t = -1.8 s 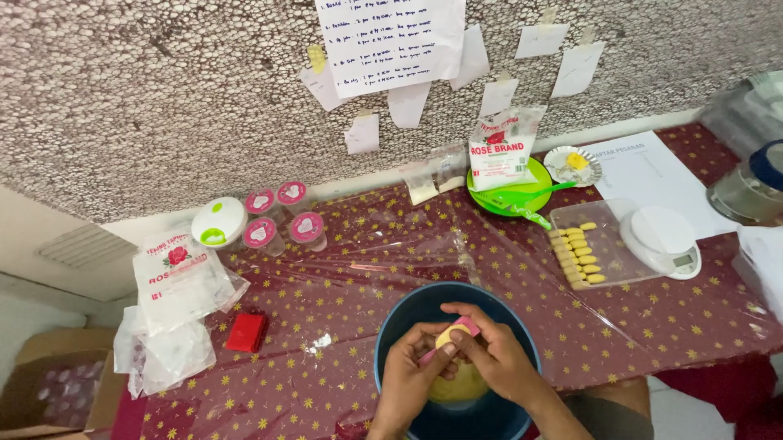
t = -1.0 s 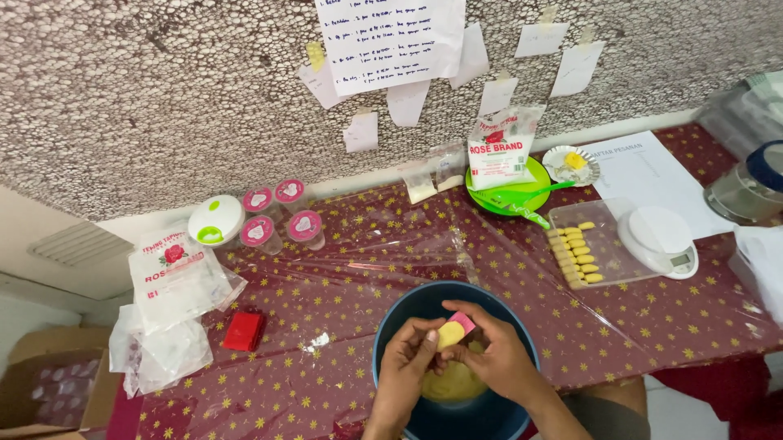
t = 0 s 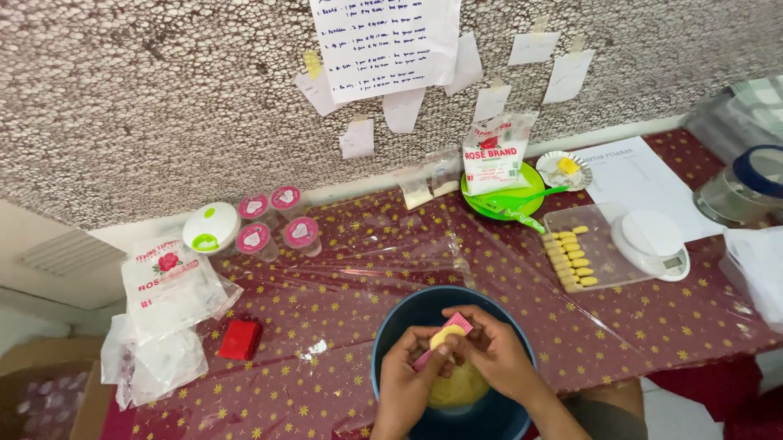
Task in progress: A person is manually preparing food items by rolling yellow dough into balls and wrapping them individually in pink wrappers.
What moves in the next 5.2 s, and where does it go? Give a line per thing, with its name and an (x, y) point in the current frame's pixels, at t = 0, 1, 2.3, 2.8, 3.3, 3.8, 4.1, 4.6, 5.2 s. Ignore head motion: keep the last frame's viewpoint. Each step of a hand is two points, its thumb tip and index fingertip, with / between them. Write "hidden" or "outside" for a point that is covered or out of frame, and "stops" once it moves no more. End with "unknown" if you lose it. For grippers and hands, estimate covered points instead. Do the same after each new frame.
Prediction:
left hand: (447, 344)/(448, 337) (449, 345)/(451, 344) (439, 343)/(442, 318) (433, 337)/(442, 316) (441, 345)/(441, 315) (426, 331)/(444, 322) (446, 341)/(451, 338) (448, 339)/(454, 332) (444, 340)/(445, 332)
right hand: (447, 337)/(440, 316) (449, 332)/(451, 345) (455, 327)/(441, 322) (452, 336)/(443, 308) (453, 334)/(444, 308) (452, 333)/(442, 310) (447, 336)/(443, 326) (452, 329)/(444, 321) (450, 329)/(446, 336)

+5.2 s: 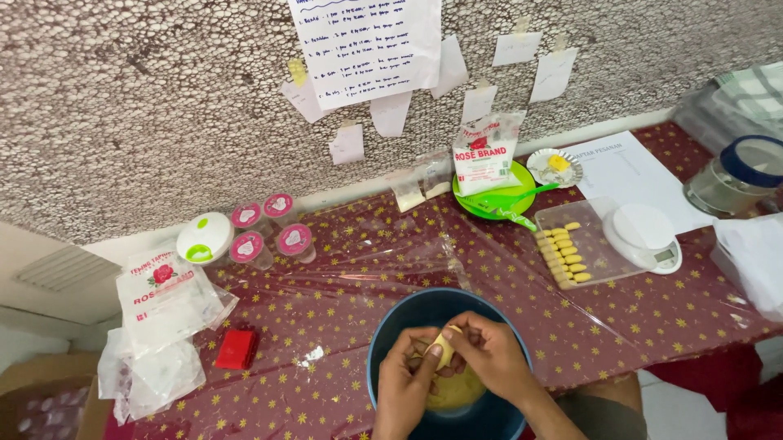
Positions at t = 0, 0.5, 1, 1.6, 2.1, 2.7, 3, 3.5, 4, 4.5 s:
pink plastic dough mold: hidden hidden hidden hidden (438, 343) (432, 341) (428, 340) (423, 339) (436, 341) (441, 332)
small piece of yellow dough: (444, 343) (439, 339) (435, 335) (434, 340) (441, 343) (441, 349) (442, 351) (423, 336) (438, 342) (442, 330)
left hand: (438, 344)/(439, 335) (429, 342)/(436, 335) (436, 345)/(435, 333) (427, 341)/(432, 332) (442, 347)/(443, 332) (441, 343)/(442, 349) (438, 348)/(440, 350) (413, 333)/(421, 321) (442, 351)/(442, 324) (436, 344)/(438, 316)
right hand: (444, 332)/(440, 340) (444, 337)/(434, 317) (444, 344)/(433, 315) (448, 335)/(436, 320) (444, 330)/(439, 334) (442, 333)/(439, 343) (445, 331)/(444, 348) (437, 351)/(428, 358) (446, 326)/(450, 339) (450, 325)/(443, 316)

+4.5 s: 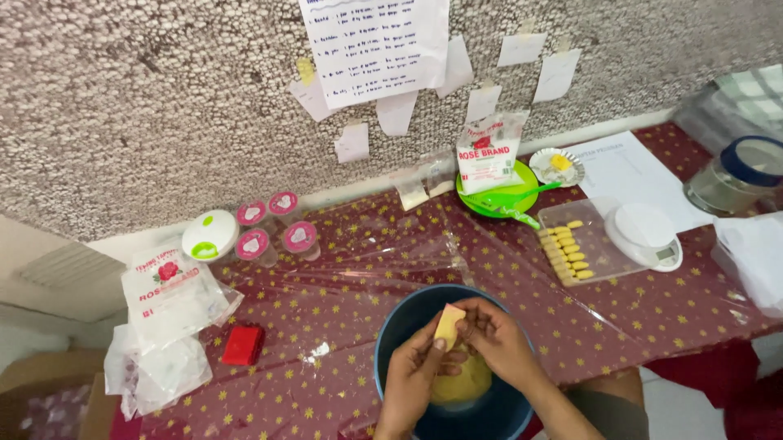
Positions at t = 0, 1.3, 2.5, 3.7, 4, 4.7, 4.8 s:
right hand: (458, 321)/(449, 312) (447, 336)/(445, 296) (452, 326)/(450, 319) (460, 323)/(442, 316) (455, 322)/(443, 315) (464, 319)/(459, 329) (467, 315)/(444, 327)

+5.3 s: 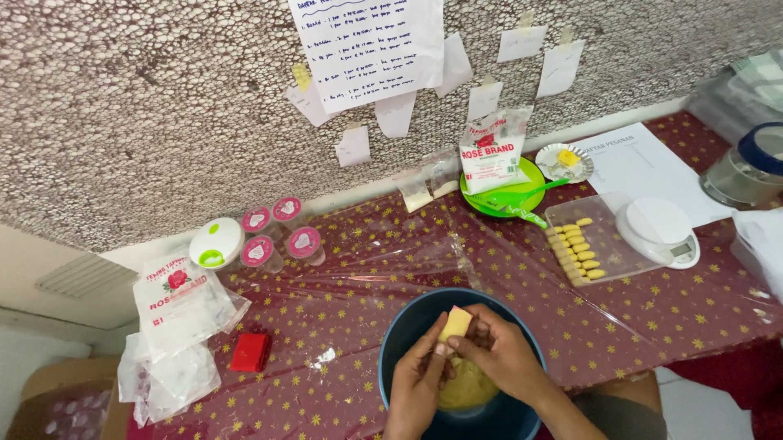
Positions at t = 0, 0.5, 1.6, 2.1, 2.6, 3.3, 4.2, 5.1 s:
right hand: (450, 339)/(446, 320) (446, 346)/(456, 292) (449, 337)/(454, 298) (454, 331)/(460, 300) (455, 329)/(460, 300) (452, 335)/(455, 298) (459, 329)/(455, 300) (459, 327)/(461, 308)

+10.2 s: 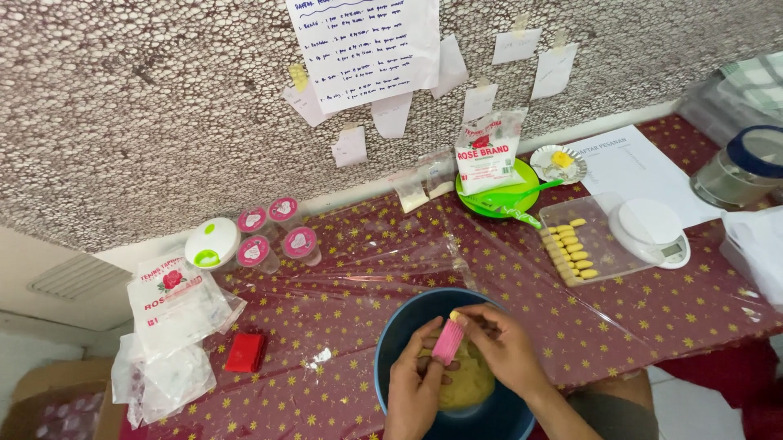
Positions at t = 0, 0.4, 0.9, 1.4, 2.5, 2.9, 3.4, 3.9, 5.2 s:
pink plastic dough mold: (448, 341) (421, 349) (409, 347) stops
small piece of yellow dough: (455, 315) (450, 329) (438, 336) (438, 337) (438, 336) (439, 341) (440, 338) stops
left hand: (437, 355)/(442, 320) (448, 350)/(440, 324) (435, 340)/(436, 338) (434, 340)/(438, 330) (433, 339)/(436, 331) (430, 336)/(432, 333) (431, 339)/(432, 338) (431, 337)/(431, 330) (436, 339)/(436, 329)
right hand: (459, 319)/(451, 314) (459, 324)/(451, 328) (449, 339)/(434, 329) (448, 340)/(443, 336) (447, 342)/(443, 335) (448, 344)/(442, 340) (446, 349)/(442, 337) (444, 348)/(439, 335) (445, 342)/(439, 328)

